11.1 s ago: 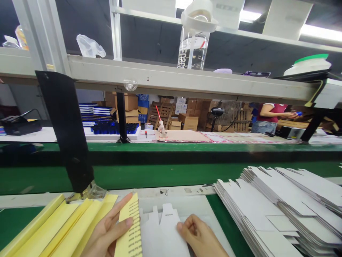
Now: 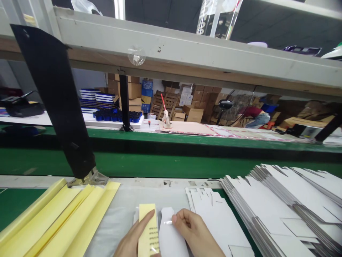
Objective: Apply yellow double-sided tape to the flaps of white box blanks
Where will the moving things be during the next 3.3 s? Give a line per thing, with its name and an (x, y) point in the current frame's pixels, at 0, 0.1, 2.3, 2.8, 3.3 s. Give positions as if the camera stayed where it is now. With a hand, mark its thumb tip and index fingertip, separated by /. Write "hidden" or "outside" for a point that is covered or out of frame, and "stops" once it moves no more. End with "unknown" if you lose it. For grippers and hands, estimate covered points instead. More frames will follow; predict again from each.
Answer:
white box blank: (172, 237) (172, 237) (225, 223) stops
white box blank: hidden hidden (170, 226) (170, 226) (171, 236)
right hand: (172, 213)/(180, 228) (172, 213)/(180, 228) (182, 215)/(181, 220) (167, 225)/(171, 234) (174, 212)/(180, 226)

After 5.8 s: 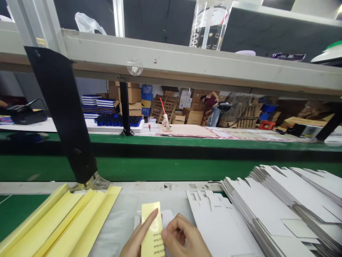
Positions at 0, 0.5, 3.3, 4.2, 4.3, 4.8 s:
white box blank: (167, 220) (171, 237) (223, 226) stops
right hand: (163, 231)/(167, 239) (175, 210)/(180, 224) (165, 228)/(165, 236) (170, 212)/(173, 224) stops

